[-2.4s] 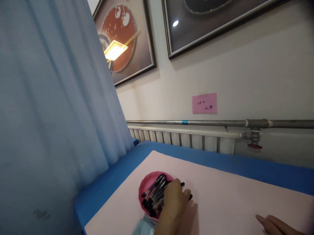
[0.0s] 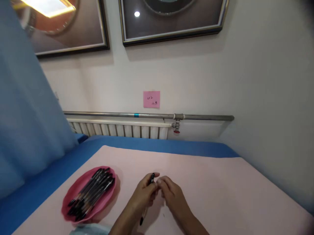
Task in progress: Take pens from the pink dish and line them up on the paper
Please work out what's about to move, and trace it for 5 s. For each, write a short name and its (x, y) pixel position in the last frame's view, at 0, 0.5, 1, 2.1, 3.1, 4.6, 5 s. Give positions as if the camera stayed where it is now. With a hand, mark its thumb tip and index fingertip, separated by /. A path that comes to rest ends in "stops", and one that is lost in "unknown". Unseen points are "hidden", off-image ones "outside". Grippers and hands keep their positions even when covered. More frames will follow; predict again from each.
black pen with clear barrel: (147, 199) (164, 193) (171, 190) (127, 167) (155, 179) (165, 190) (165, 190)
black and clear pen cap: (152, 179) (170, 180) (171, 179) (126, 154) (155, 166) (178, 181) (178, 181)
left hand: (158, 181)/(160, 173) (166, 184)/(168, 183) (171, 187)/(171, 189) (125, 159)/(133, 163) (157, 176)/(158, 179) (169, 188)/(169, 192) (167, 186)/(169, 195)
right hand: (161, 179)/(161, 189) (171, 172)/(172, 182) (173, 176)/(166, 180) (231, 167)/(215, 159) (183, 166)/(176, 168) (168, 176)/(170, 181) (167, 177)/(168, 180)

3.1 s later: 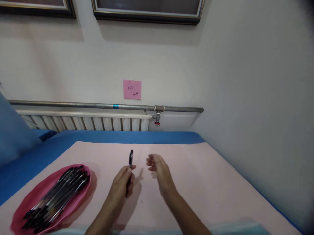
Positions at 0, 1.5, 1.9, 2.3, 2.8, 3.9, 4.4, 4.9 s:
black pen with clear barrel: (130, 170) (140, 179) (140, 179) (139, 178) (139, 178) (139, 178) (140, 180) (138, 177)
black and clear pen cap: (131, 157) (153, 169) (153, 169) (154, 168) (154, 169) (154, 168) (161, 165) (155, 168)
left hand: (132, 167)/(134, 169) (144, 176)/(144, 180) (142, 175)/(144, 182) (141, 174)/(143, 180) (141, 175)/(143, 182) (142, 176)/(142, 185) (144, 178)/(143, 186) (140, 175)/(140, 184)
right hand: (158, 154)/(151, 156) (143, 165)/(145, 170) (142, 166)/(143, 169) (142, 164)/(147, 170) (143, 164)/(142, 166) (142, 165)/(143, 167) (151, 158)/(151, 162) (143, 165)/(146, 166)

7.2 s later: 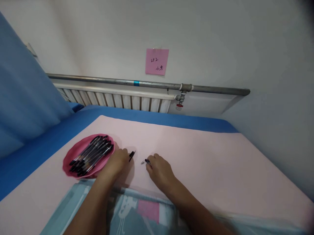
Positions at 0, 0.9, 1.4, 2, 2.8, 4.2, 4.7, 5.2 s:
black pen with clear barrel: (129, 161) (125, 165) stops
black pen with clear barrel: hidden hidden hidden hidden hidden (98, 149) (127, 149) (161, 160)
black and clear pen cap: (148, 162) (134, 169) (134, 169) (133, 168) stops
black and clear pen cap: hidden hidden hidden hidden hidden hidden (133, 132) (163, 148)
left hand: (129, 154)/(126, 157) (126, 156)/(128, 157) (128, 157)/(132, 158) (128, 156)/(129, 158) (126, 156)/(130, 154) (106, 149)/(107, 149) (132, 135)/(130, 138) (163, 151)/(163, 160)
right hand: (149, 163)/(148, 164) (141, 172)/(134, 166) (141, 171)/(137, 168) (137, 171)/(134, 169) (137, 170)/(135, 168) (139, 168)/(135, 168) (151, 149)/(145, 152) (162, 142)/(157, 147)

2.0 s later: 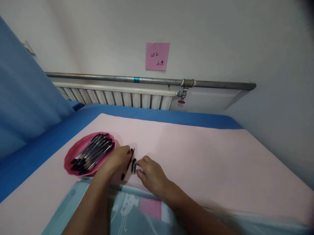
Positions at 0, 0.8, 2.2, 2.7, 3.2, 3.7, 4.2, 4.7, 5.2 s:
black pen with clear barrel: hidden hidden (99, 147) (127, 147) (162, 158) (166, 158) (155, 154) (159, 156) (160, 155)
black and clear pen cap: hidden hidden hidden (133, 130) (164, 145) (168, 146) (162, 143) (167, 141) (169, 141)
left hand: (129, 154)/(130, 156) (127, 154)/(131, 152) (107, 147)/(108, 148) (132, 133)/(130, 135) (165, 149)/(164, 158) (165, 153)/(167, 161) (157, 152)/(159, 147) (146, 154)/(146, 151) (136, 157)/(134, 158)
right hand: (138, 169)/(135, 167) (138, 168)/(136, 166) (140, 166)/(136, 166) (152, 146)/(146, 150) (163, 140)/(158, 144) (168, 137)/(164, 141) (158, 143)/(161, 148) (161, 143)/(164, 147) (163, 141)/(166, 146)

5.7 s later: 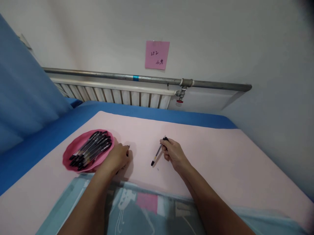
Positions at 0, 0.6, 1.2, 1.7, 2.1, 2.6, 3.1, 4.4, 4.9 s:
black pen with clear barrel: (158, 153) (157, 153) (153, 150) (153, 150) (154, 149) (155, 150) (152, 147) (152, 149) (153, 151)
black and clear pen cap: (166, 139) (165, 139) (161, 140) (168, 139) (168, 138) (171, 139) (171, 139) (168, 140) (174, 137)
left hand: (126, 156)/(128, 156) (124, 155)/(126, 155) (154, 147)/(154, 151) (156, 149)/(155, 150) (156, 148)/(153, 155) (157, 149)/(155, 156) (154, 147)/(153, 154) (155, 148)/(154, 154) (155, 149)/(153, 156)
right hand: (160, 140)/(164, 144) (160, 140)/(163, 144) (155, 141)/(156, 144) (160, 136)/(161, 141) (160, 138)/(158, 140) (161, 138)/(161, 135) (162, 136)/(163, 140) (160, 138)/(161, 140) (167, 135)/(167, 136)

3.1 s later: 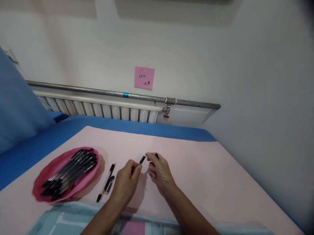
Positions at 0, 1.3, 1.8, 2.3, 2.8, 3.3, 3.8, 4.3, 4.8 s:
black pen with clear barrel: (138, 165) (139, 167) (140, 169) (140, 168) (127, 167) (124, 173) (127, 189) (124, 186) (119, 183)
black and clear pen cap: (156, 156) (154, 156) (160, 153) (158, 155) (183, 149) (153, 160) (143, 166) (140, 170) (134, 179)
thin black ink refill: hidden hidden hidden hidden (164, 152) (137, 178) (129, 186) (126, 186) (126, 186)
left hand: (140, 165)/(139, 172) (142, 166)/(140, 173) (142, 167)/(140, 175) (142, 167)/(140, 175) (129, 166)/(128, 172) (126, 171)/(126, 174) (120, 173)/(121, 175) (125, 174)/(125, 178) (116, 172)/(118, 175)
right hand: (148, 153)/(150, 157) (146, 155)/(148, 156) (153, 151)/(153, 152) (148, 155)/(150, 154) (170, 146)/(174, 146) (144, 161)/(147, 160) (136, 167)/(136, 168) (136, 173)/(137, 174) (130, 184)/(130, 185)

